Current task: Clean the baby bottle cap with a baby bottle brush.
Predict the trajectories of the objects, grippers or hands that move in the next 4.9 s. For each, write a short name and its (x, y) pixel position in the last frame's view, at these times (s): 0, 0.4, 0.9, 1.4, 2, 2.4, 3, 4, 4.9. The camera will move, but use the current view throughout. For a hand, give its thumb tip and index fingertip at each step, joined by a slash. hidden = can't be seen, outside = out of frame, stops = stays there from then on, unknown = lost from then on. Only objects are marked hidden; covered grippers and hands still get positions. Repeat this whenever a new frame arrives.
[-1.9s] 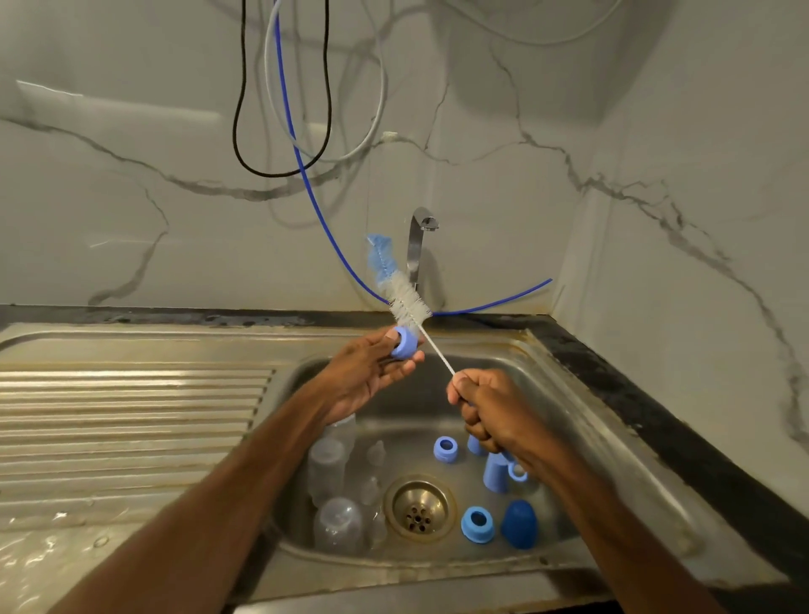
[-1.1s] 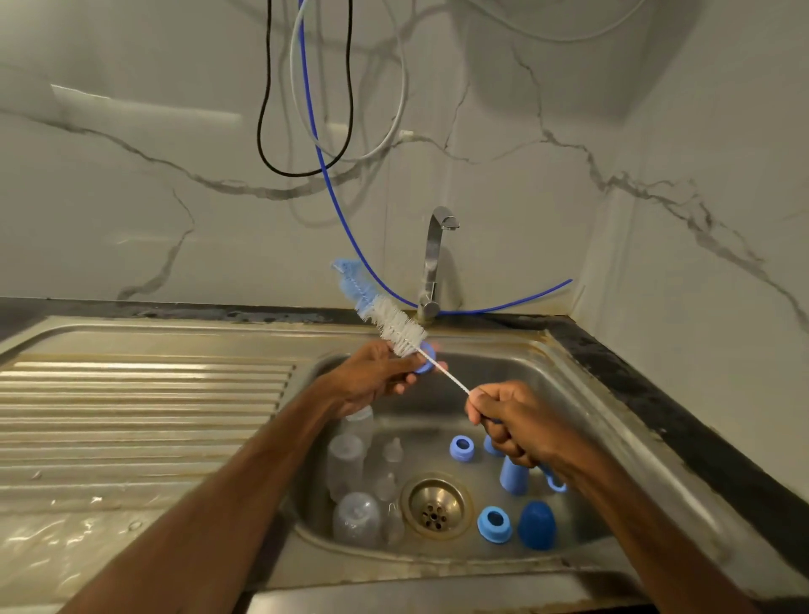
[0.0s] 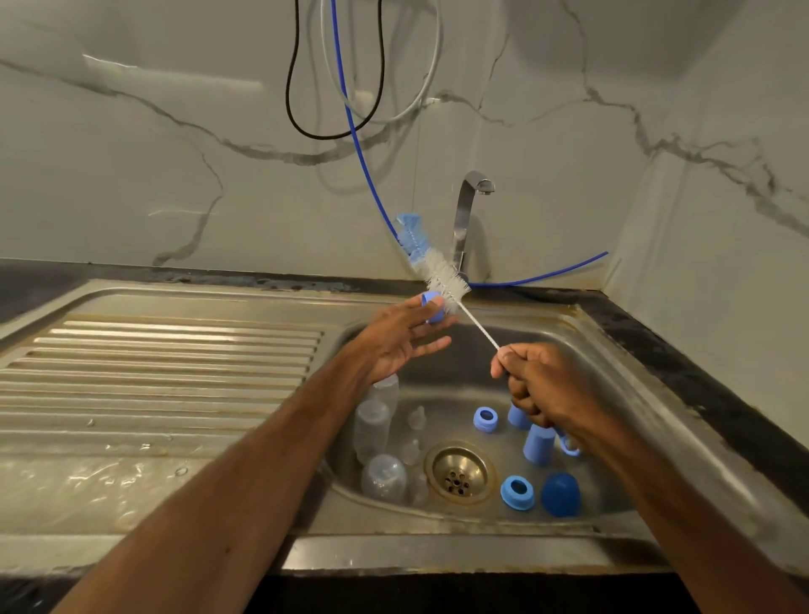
blue and white bottle brush: (445, 281) (437, 293) (466, 292) (481, 293) (478, 292) (484, 291) (478, 285) (425, 332) (399, 335)
periwinkle bottle screw ring: (434, 305) (408, 289) (459, 341) (531, 417) (516, 454) stops
periwinkle bottle cap: (538, 444) (538, 444) (538, 444) (538, 444) (538, 444) (545, 443) (504, 389) (330, 298) (341, 308)
left hand: (442, 303)/(445, 304) (416, 277)/(423, 283) (468, 350)/(463, 340) (524, 436)/(521, 406) (507, 460)/(501, 431) (547, 453)/(539, 446) (513, 397)/(513, 389) (320, 289)/(331, 298) (339, 293)/(352, 309)
right hand: (509, 358)/(496, 378) (503, 366)/(495, 388) (535, 354)/(526, 375) (543, 350)/(534, 375) (547, 355)/(538, 374) (548, 351)/(535, 373) (534, 346)/(528, 370) (495, 377)/(515, 419) (509, 371)/(516, 399)

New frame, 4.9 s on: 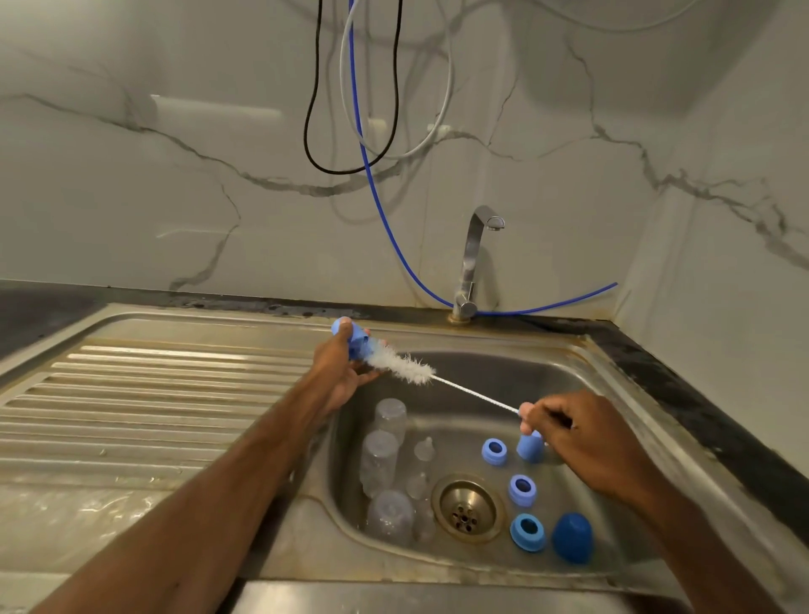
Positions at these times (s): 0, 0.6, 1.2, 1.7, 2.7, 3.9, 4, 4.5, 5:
blue and white bottle brush: (410, 368) (417, 365) (422, 376) (438, 369) (437, 364) (433, 361) (436, 358) (432, 321) (421, 335)
periwinkle bottle cap: (351, 337) (352, 332) (358, 337) (366, 339) (369, 333) (365, 325) (363, 322) (405, 342) (395, 339)
left hand: (350, 323)/(362, 337) (348, 319)/(359, 331) (353, 323)/(370, 331) (367, 326)/(375, 337) (368, 323)/(374, 332) (365, 315)/(374, 325) (362, 312)/(371, 321) (405, 330)/(410, 331) (389, 324)/(401, 326)
right hand: (520, 408)/(527, 437) (505, 419)/(512, 436) (528, 435)/(538, 426) (533, 431)/(542, 429) (541, 408)/(549, 429) (534, 409)/(534, 413) (541, 401)/(542, 410) (524, 404)/(511, 422) (494, 411)/(476, 441)

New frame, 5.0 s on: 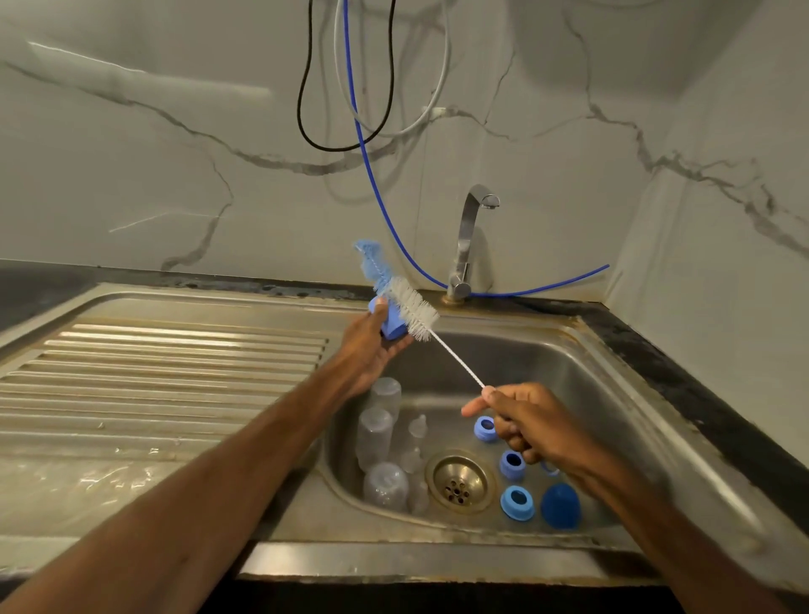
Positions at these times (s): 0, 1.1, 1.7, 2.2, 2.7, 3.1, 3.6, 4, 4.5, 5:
blue and white bottle brush: (416, 311) (433, 309) (427, 307) (438, 294) (429, 313) (429, 301) (428, 300) (426, 304) (410, 319) (428, 297)
periwinkle bottle cap: (389, 318) (412, 326) (416, 336) (423, 323) (405, 318) (418, 331) (433, 337) (429, 339) (395, 335) (422, 332)
left hand: (384, 303)/(396, 305) (410, 311)/(420, 315) (407, 324)/(420, 326) (423, 303)/(433, 316) (399, 304)/(406, 314) (411, 318)/(416, 325) (420, 326)/(428, 324) (416, 327)/(424, 328) (385, 315)/(400, 319) (416, 310)/(423, 317)
right hand: (487, 385)/(469, 414) (486, 392)/(489, 423) (481, 388)/(485, 419) (487, 384)/(493, 414) (487, 390)/(495, 420) (485, 382)/(494, 414) (486, 381)/(491, 416) (482, 382)/(484, 417) (476, 392)/(483, 428) (477, 381)/(483, 410)

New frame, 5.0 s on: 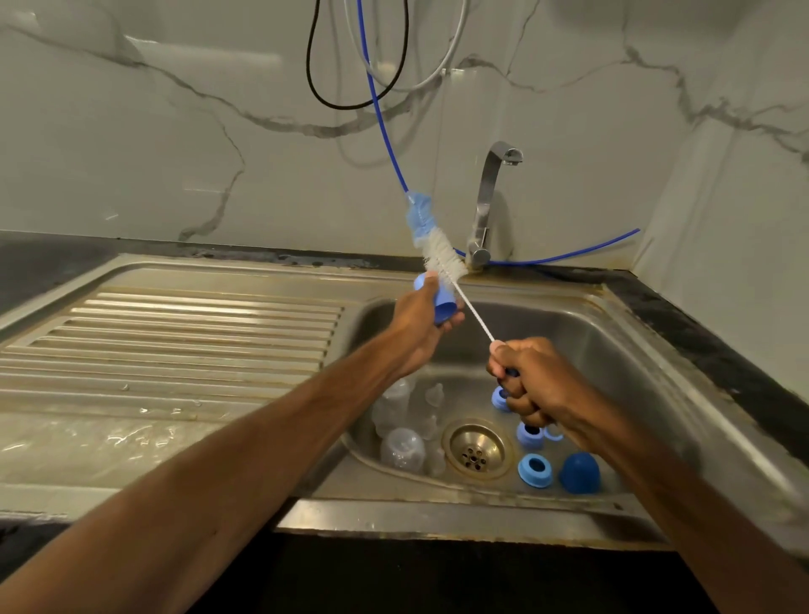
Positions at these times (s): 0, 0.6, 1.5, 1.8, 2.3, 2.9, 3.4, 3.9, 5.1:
blue and white bottle brush: (445, 260) (448, 270) (452, 254) (461, 254) (451, 274) (459, 256) (443, 261) (445, 262) (454, 256)
periwinkle bottle cap: (439, 299) (426, 289) (436, 282) (441, 278) (426, 283) (432, 284) (414, 289) (411, 276) (419, 277)
left hand: (432, 275)/(440, 284) (417, 275)/(429, 282) (429, 267)/(439, 279) (426, 264)/(446, 274) (414, 270)/(433, 284) (436, 261)/(439, 283) (429, 266)/(431, 283) (419, 248)/(431, 267) (431, 246)/(436, 265)
right hand: (496, 347)/(502, 375) (501, 355)/(506, 381) (496, 346)/(500, 374) (502, 348)/(506, 371) (501, 352)/(504, 380) (513, 332)/(512, 363) (508, 340)/(513, 381) (506, 342)/(519, 386) (510, 344)/(522, 385)

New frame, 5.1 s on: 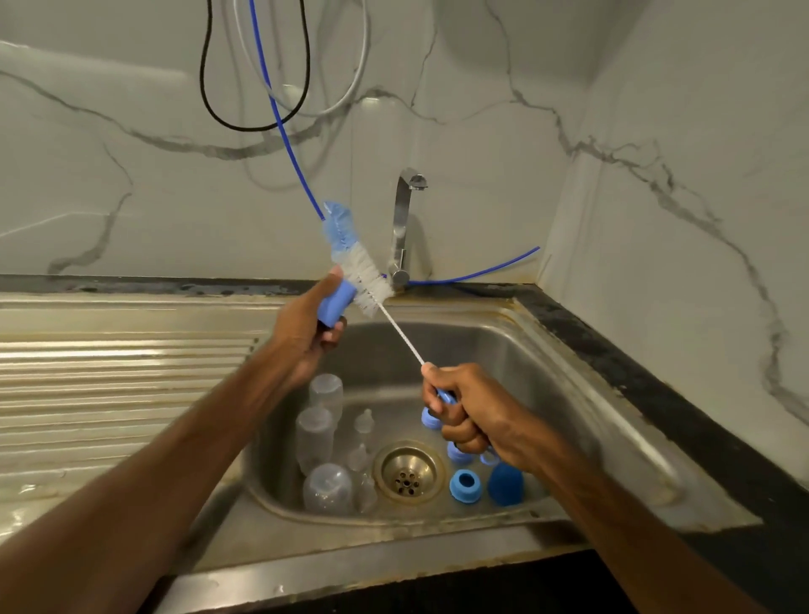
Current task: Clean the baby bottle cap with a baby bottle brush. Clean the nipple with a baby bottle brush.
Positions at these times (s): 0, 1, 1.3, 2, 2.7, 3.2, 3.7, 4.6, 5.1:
blue and white bottle brush: (367, 280) (371, 280) (359, 277) (351, 276) (357, 272) (359, 280) (390, 255) (483, 220) (461, 214)
periwinkle bottle cap: (335, 303) (341, 304) (338, 311) (330, 309) (331, 301) (326, 291) (388, 346) (501, 439) (500, 438)
left hand: (345, 270)/(353, 289) (345, 288)/(349, 304) (355, 291)/(354, 299) (345, 288)/(339, 297) (344, 279)/(343, 287) (336, 271)/(335, 282) (405, 332)/(398, 341) (503, 447)/(503, 420) (480, 412)/(481, 395)
right hand: (429, 364)/(441, 404) (425, 357)/(421, 394) (409, 360)/(410, 398) (401, 364)/(412, 402) (408, 360)/(422, 391) (412, 367)/(428, 398) (450, 330)/(459, 373) (520, 314)/(512, 352) (503, 310)/(499, 349)

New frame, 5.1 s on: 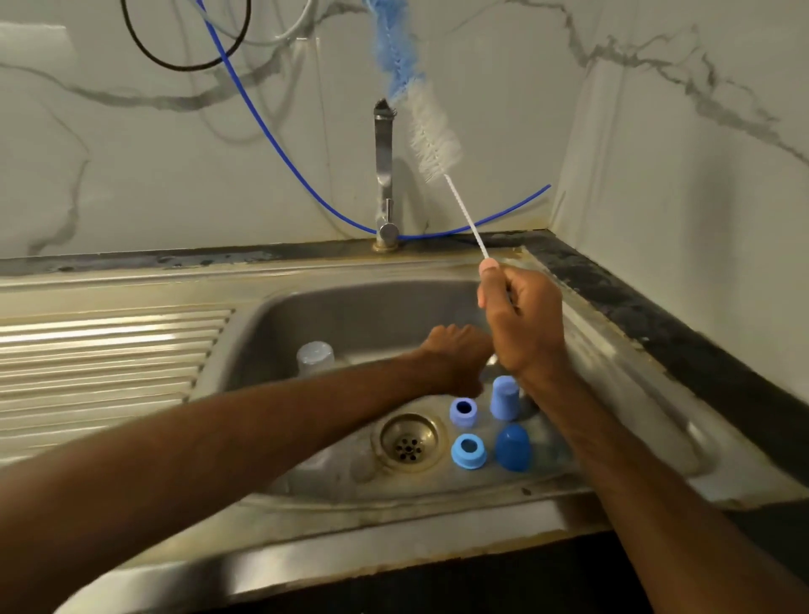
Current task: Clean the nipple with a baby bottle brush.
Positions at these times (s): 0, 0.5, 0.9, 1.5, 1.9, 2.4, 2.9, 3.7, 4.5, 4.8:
blue and white bottle brush: (435, 143) (354, 175) (338, 200) (350, 246) (351, 228) (344, 287) (348, 295) (349, 285) (320, 274) (326, 265)
clear wide baby bottle: (312, 471) (312, 471) (303, 461) (339, 284) (295, 269) (232, 261) (230, 260) (260, 249) (245, 247) (260, 236)
left hand: (476, 375)/(478, 356) (347, 456)/(325, 413) (332, 473)/(342, 420) (336, 256)/(348, 276) (293, 245)/(312, 260) (212, 243)/(256, 263) (211, 241)/(249, 257) (258, 228)/(276, 247) (226, 228)/(265, 242) (235, 221)/(283, 235)
right hand: (493, 258)/(490, 305) (447, 283)/(465, 336) (434, 292)/(456, 340) (441, 309)/(439, 340) (435, 321)/(432, 323) (436, 336)/(447, 369) (442, 338)/(457, 369) (436, 332)/(454, 371) (434, 326)/(446, 363) (433, 323)/(452, 370)

